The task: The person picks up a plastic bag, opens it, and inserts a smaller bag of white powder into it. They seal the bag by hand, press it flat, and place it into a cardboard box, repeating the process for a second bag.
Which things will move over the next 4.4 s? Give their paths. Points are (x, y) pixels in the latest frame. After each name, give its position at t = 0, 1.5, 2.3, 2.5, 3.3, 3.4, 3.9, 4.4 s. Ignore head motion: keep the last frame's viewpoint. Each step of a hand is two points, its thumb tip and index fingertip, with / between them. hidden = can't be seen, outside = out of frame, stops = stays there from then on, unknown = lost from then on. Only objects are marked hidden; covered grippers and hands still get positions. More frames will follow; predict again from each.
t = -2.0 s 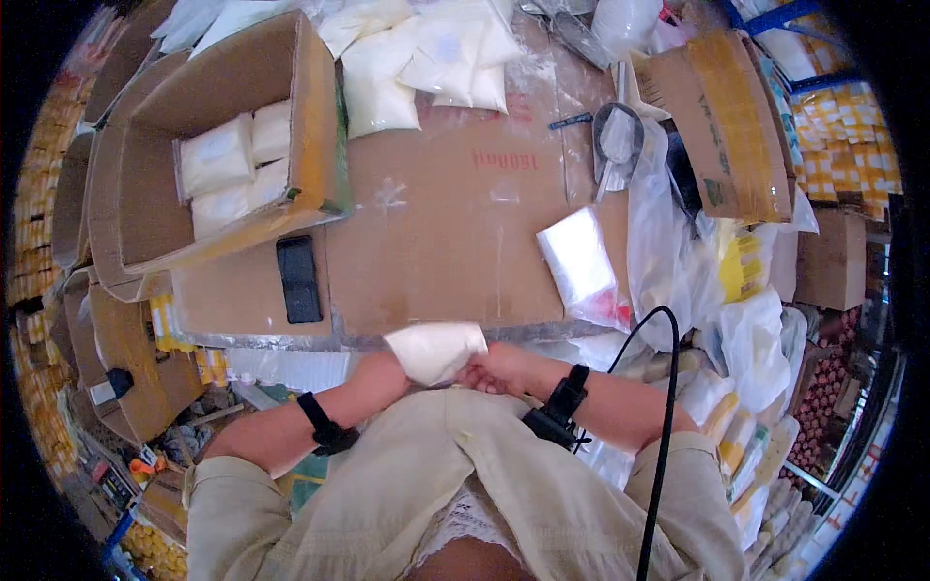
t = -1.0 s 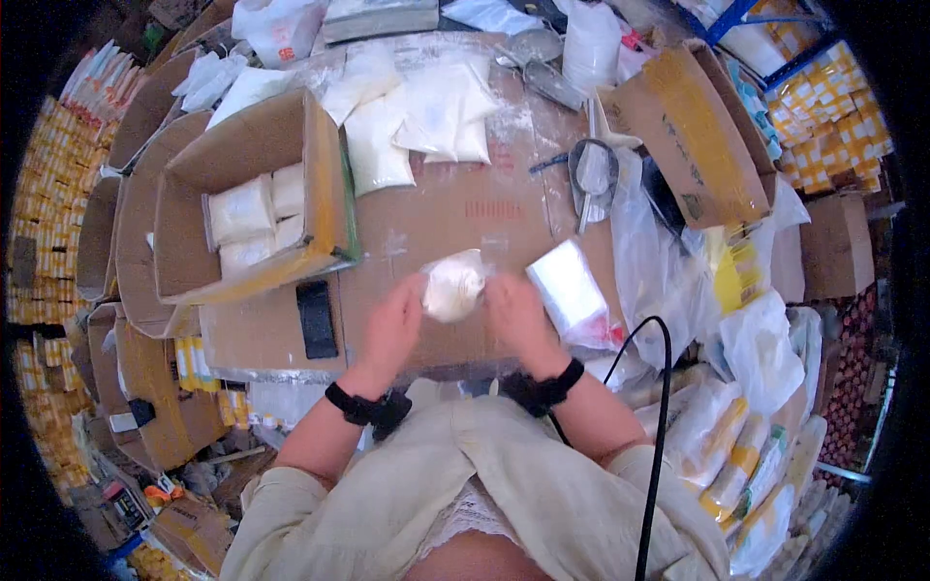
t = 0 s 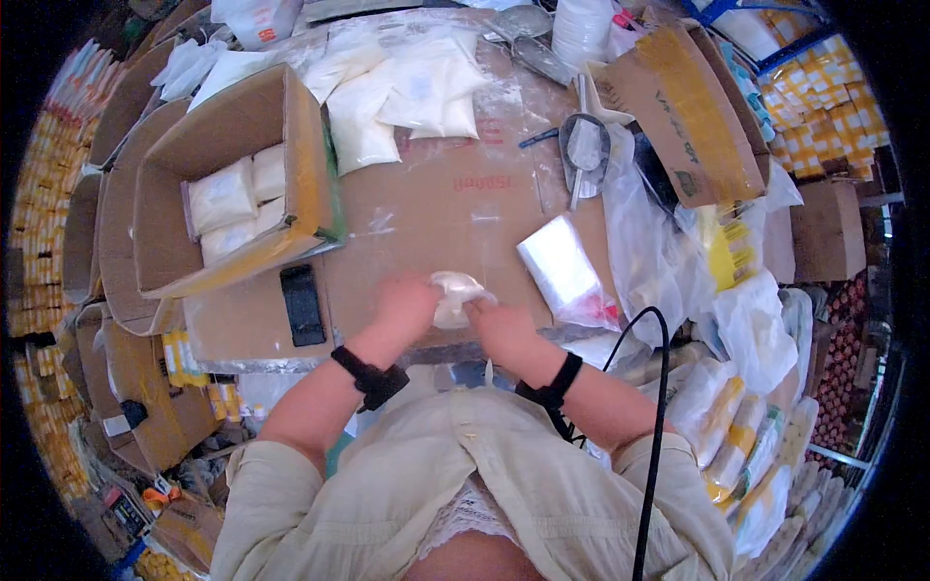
white powder pouch in clear zip bag: (455, 299) (449, 287) (446, 282) (446, 280) (422, 285) (424, 284) stops
left hand: (427, 305)/(430, 297) (407, 301)/(409, 291) (400, 273)/(409, 274) (406, 276)/(413, 277) (387, 276)/(393, 276) (393, 275)/(396, 276) (403, 277)/(404, 278) (407, 276)/(406, 278)
right hand: (483, 326)/(478, 316) (497, 296)/(497, 288) (504, 264)/(502, 255) (484, 267)/(485, 254) (402, 273)/(408, 274) (404, 270)/(411, 269) (409, 274)/(417, 272) (414, 275)/(422, 272)

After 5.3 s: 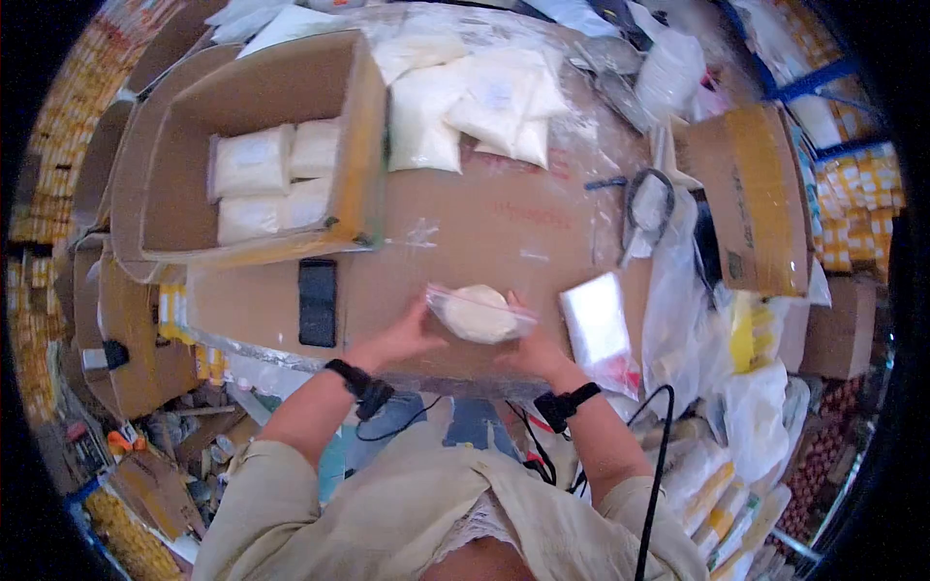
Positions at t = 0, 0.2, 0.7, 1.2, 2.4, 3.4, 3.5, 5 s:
white powder pouch in clear zip bag: (478, 314) (482, 298) (300, 330) (191, 183) (245, 213) stops
clear zip bag with red seal: hidden hidden hidden hidden hidden (599, 327) (594, 326) (502, 297)
left hand: (445, 335)/(440, 289) (477, 332)/(477, 281) (251, 329)/(317, 298) (175, 191)/(200, 163) (425, 342)/(442, 330) (567, 316)/(559, 315) (562, 319)/(554, 318) (447, 197)/(462, 200)
right hand: (500, 347)/(514, 297) (474, 327)/(486, 283) (414, 337)/(404, 275) (448, 287)/(445, 266) (605, 356)/(636, 346) (607, 322)/(625, 306) (600, 307)/(609, 293) (524, 425)/(528, 347)

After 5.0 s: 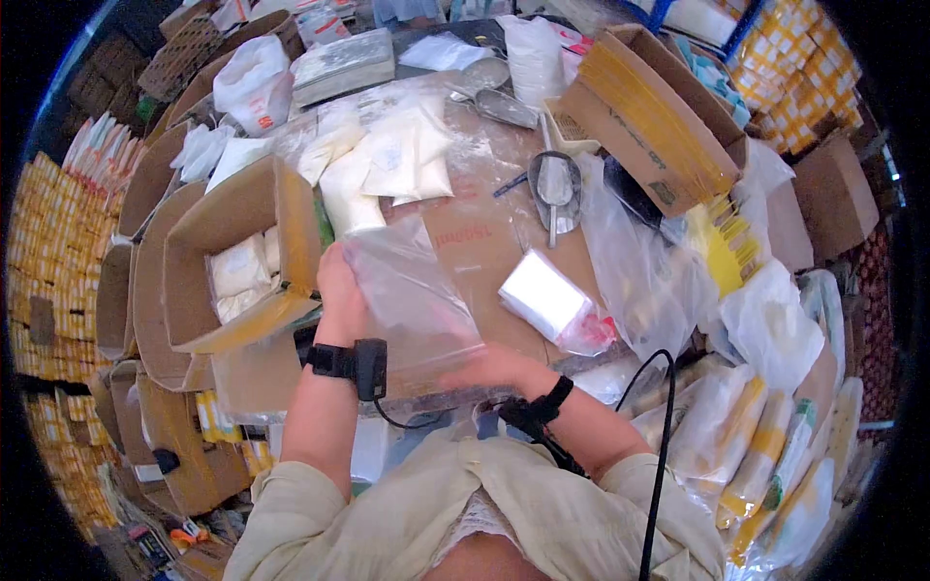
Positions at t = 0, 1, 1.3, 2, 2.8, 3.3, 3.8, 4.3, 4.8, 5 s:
clear zip bag with red seal: (411, 298) (409, 332) (407, 341) (405, 359) (414, 366) (404, 309) (373, 321) (360, 319) (380, 312) (426, 299)
small labeled pouch of white powder: (391, 158) (391, 158) (391, 158) (391, 158) (391, 158) (391, 158) (397, 164) (419, 265) (462, 282) (469, 322)
left hand: (344, 242)/(355, 241) (406, 332)/(411, 334) (394, 335)/(410, 340) (396, 352)/(411, 351) (420, 353)/(422, 366) (374, 316)/(375, 322) (353, 323)/(361, 309) (337, 316)/(341, 305) (361, 302)/(360, 289) (405, 291)/(403, 278)
right hand: (444, 385)/(432, 325) (414, 332)/(413, 330) (411, 339)/(415, 335) (414, 352)/(415, 350) (420, 356)/(427, 354) (423, 278)/(430, 276) (420, 170)/(433, 171) (437, 263)/(442, 260) (477, 294)/(477, 274) (489, 334)/(489, 310)

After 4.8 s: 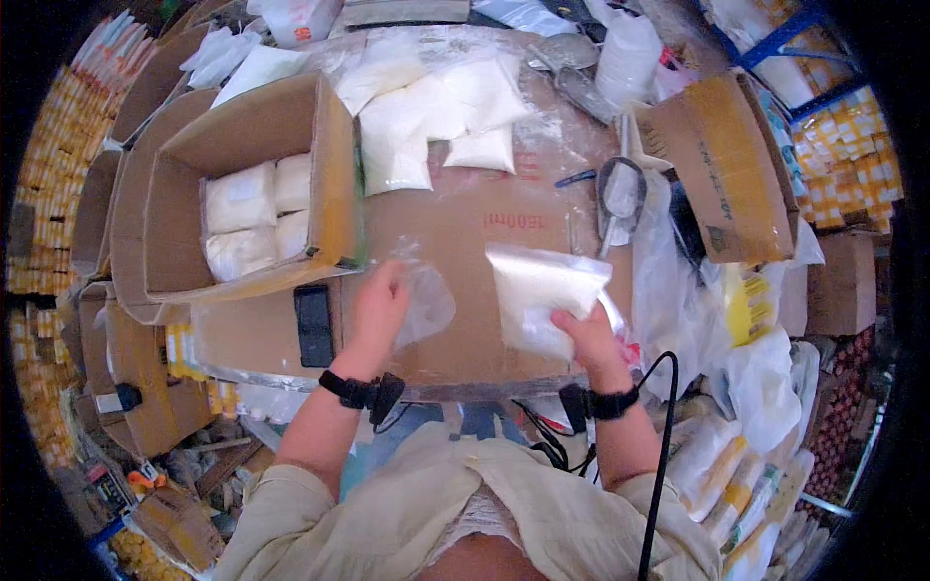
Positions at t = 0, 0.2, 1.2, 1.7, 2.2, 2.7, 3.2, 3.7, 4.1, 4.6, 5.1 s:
clear zip bag with red seal: (423, 301) (485, 299) (460, 311) (478, 301) (503, 301) (503, 310) (498, 308) (497, 328) (492, 323) (512, 329) (517, 333)
small labeled pouch of white powder: (545, 301) (553, 355) (520, 356) (513, 346) (520, 352) (519, 337) (508, 326) (494, 356) (492, 345) (514, 329) (520, 341)
left hand: (402, 284)/(402, 268) (462, 285)/(462, 268) (503, 317)/(500, 312) (486, 337)/(487, 332) (491, 335)/(486, 328) (503, 344)/(497, 336) (496, 319)/(483, 315) (475, 336)/(473, 330) (480, 339)/(481, 324) (479, 317)/(478, 318) (465, 325)/(461, 331)
right hand: (549, 312)/(549, 287) (558, 364)/(561, 335) (492, 332)/(493, 328) (510, 326)/(512, 309) (519, 356)/(537, 322) (533, 332)/(538, 323) (532, 310)/(534, 311) (511, 353)/(505, 352) (504, 340)/(495, 337) (530, 341)/(523, 333) (556, 333)/(553, 348)

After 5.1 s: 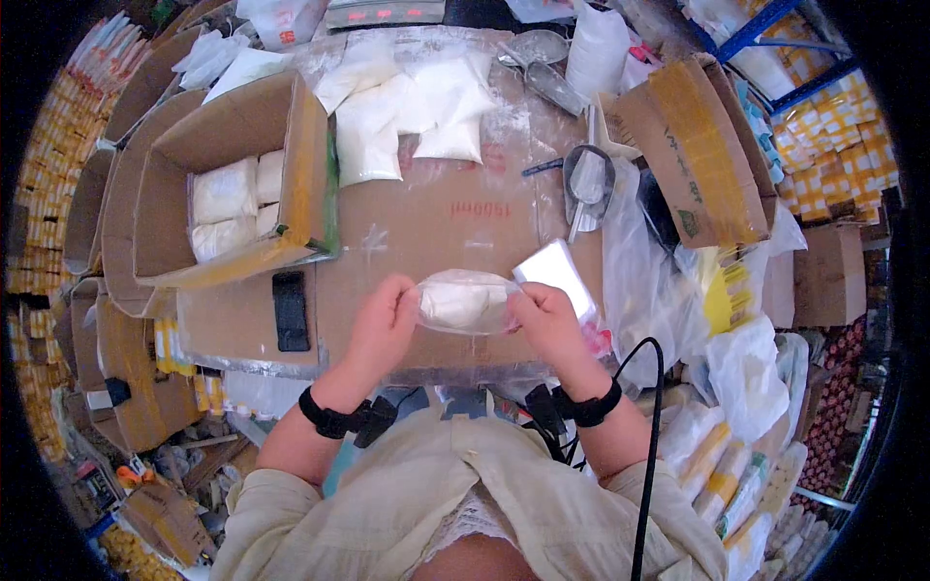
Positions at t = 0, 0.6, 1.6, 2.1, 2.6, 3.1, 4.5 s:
clear zip bag with red seal: (466, 302) (459, 319) (445, 331) (435, 311) (431, 302) (414, 292) (395, 299)
small labeled pouch of white powder: (464, 304) (455, 319) (446, 332) (435, 313) (431, 299) (419, 295) (397, 302)
left hand: (415, 292)/(413, 299) (417, 313)/(415, 306) (418, 322)/(418, 320) (404, 317)/(416, 313) (390, 303)/(399, 300) (371, 289)/(372, 292) (372, 294)/(379, 293)
right hand: (507, 303)/(505, 319) (500, 310)/(501, 319) (488, 354)/(487, 351) (484, 320)/(476, 303) (476, 310)/(470, 299) (508, 272)/(497, 269) (381, 289)/(387, 285)

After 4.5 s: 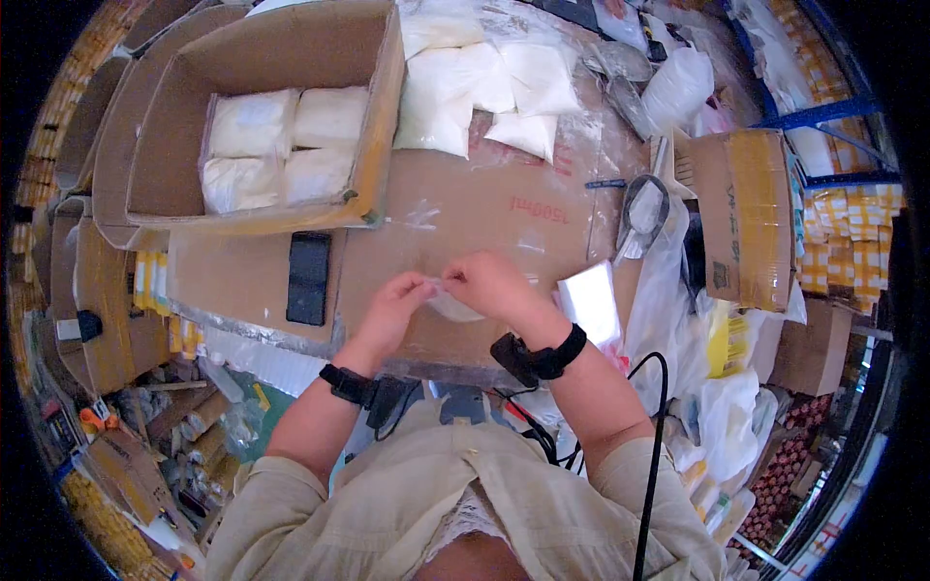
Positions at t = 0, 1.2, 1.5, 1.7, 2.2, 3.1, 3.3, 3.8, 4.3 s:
clear zip bag with red seal: (456, 299) (481, 293) (494, 302) (491, 299) (477, 291) (472, 292) (469, 285) (460, 266) (406, 302)
small labeled pouch of white powder: (458, 302) (481, 296) (494, 305) (491, 302) (477, 294) (473, 294) (469, 290) (460, 275) (407, 313)
left hand: (429, 287)/(436, 288) (478, 283)/(472, 276) (520, 292)/(514, 284) (494, 288)/(490, 283) (436, 286)/(433, 279) (442, 285)/(440, 286) (414, 276)/(414, 270) (457, 270)/(445, 255) (384, 352)/(409, 302)
right hand: (445, 285)/(450, 281) (521, 286)/(524, 286) (527, 290)/(527, 287) (530, 288)/(532, 287) (532, 279)/(530, 277) (501, 287)/(505, 283) (574, 274)/(574, 272) (483, 262)/(471, 266) (440, 387)/(431, 309)

